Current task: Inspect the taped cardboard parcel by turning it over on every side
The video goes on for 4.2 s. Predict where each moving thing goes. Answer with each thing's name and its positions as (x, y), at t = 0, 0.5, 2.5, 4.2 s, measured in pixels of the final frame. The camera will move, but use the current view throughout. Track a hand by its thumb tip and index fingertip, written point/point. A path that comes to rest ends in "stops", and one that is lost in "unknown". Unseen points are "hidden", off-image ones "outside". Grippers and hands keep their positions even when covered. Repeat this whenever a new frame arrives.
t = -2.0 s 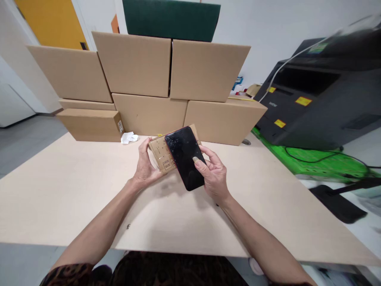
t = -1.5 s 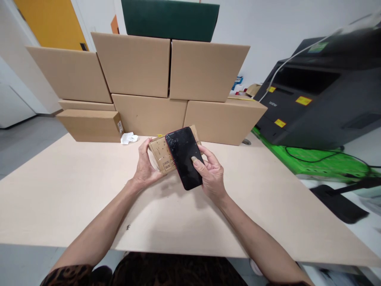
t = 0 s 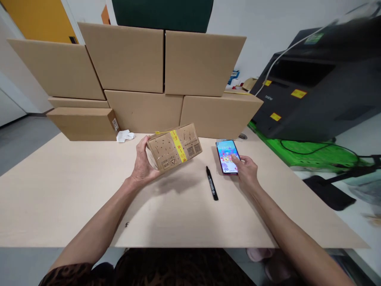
cardboard parcel with yellow tape: (175, 148) (175, 148) (190, 162) (204, 160)
left hand: (172, 171)/(147, 137) (171, 172)/(147, 137) (168, 162)/(163, 147) (174, 177)/(172, 150)
right hand: (229, 153)/(236, 157) (229, 157)/(236, 161) (209, 150)/(196, 152) (217, 160)/(216, 145)

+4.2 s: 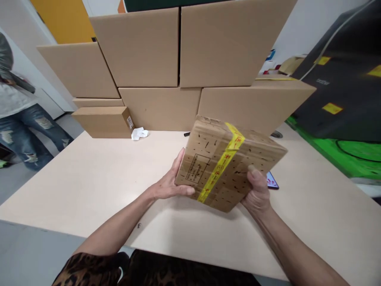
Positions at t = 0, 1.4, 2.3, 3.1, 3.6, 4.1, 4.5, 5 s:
cardboard parcel with yellow tape: (225, 164) (207, 164) (201, 172) (204, 169) (197, 183) (205, 169) (216, 166) (212, 169)
left hand: (187, 183)/(186, 151) (152, 145)/(164, 135) (212, 204)/(199, 159) (201, 196)/(194, 152) (217, 247)/(223, 176) (146, 145)/(165, 130) (172, 176)/(173, 137) (172, 154)/(177, 143)
right hand: (242, 167)/(240, 146) (230, 169)/(224, 152) (219, 173)/(224, 152) (207, 197)/(248, 157) (209, 216)/(235, 173) unknown

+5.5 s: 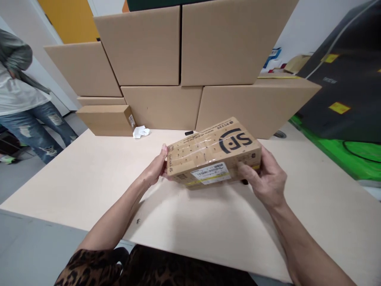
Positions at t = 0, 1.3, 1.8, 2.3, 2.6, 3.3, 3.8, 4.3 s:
cardboard parcel with yellow tape: (213, 153) (187, 153) (209, 149) (197, 148) (189, 142) (198, 150) (203, 135) (192, 157)
left hand: (167, 142)/(181, 152) (166, 147)/(180, 147) (173, 148)/(183, 149) (199, 185)/(171, 142) (194, 172)/(159, 140) (164, 144)/(163, 134) (161, 152)/(149, 124) (163, 142)/(162, 139)

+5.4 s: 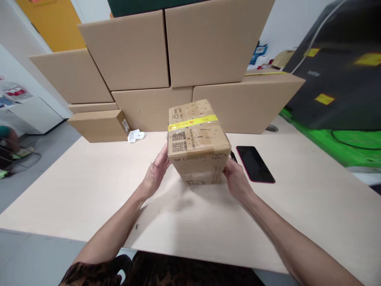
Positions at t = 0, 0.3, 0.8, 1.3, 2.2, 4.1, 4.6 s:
cardboard parcel with yellow tape: (198, 143) (203, 156) (214, 173) (197, 154) (205, 145) (194, 187) (209, 157)
left hand: (152, 163)/(174, 143) (178, 169)/(184, 147) (171, 185)/(174, 149) (176, 177)/(171, 147) (188, 189)/(189, 156) (153, 149)/(155, 153) (183, 173)/(180, 149)
right hand: (220, 155)/(213, 156) (222, 157)/(209, 158) (245, 157)/(220, 152) (237, 163)/(221, 149) (216, 171)/(209, 151) (209, 171)/(201, 174) (228, 156)/(219, 150)

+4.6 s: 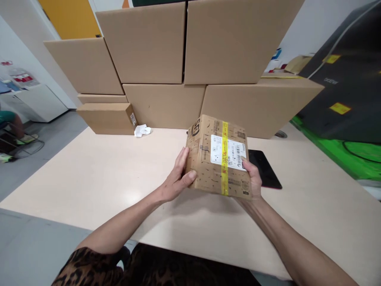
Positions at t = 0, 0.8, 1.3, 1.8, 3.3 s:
cardboard parcel with yellow tape: (218, 157) (224, 172) (243, 186) (213, 160) (210, 156)
left hand: (191, 171)/(188, 147) (178, 159)/(190, 167) (193, 174)/(209, 192) unknown
right hand: (237, 157)/(227, 151) (265, 165)/(238, 153) unknown

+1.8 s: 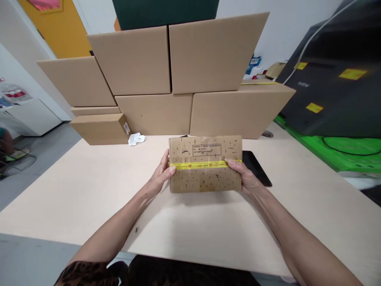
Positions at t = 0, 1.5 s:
right hand: (224, 160)/(215, 156) (239, 152)/(224, 144)

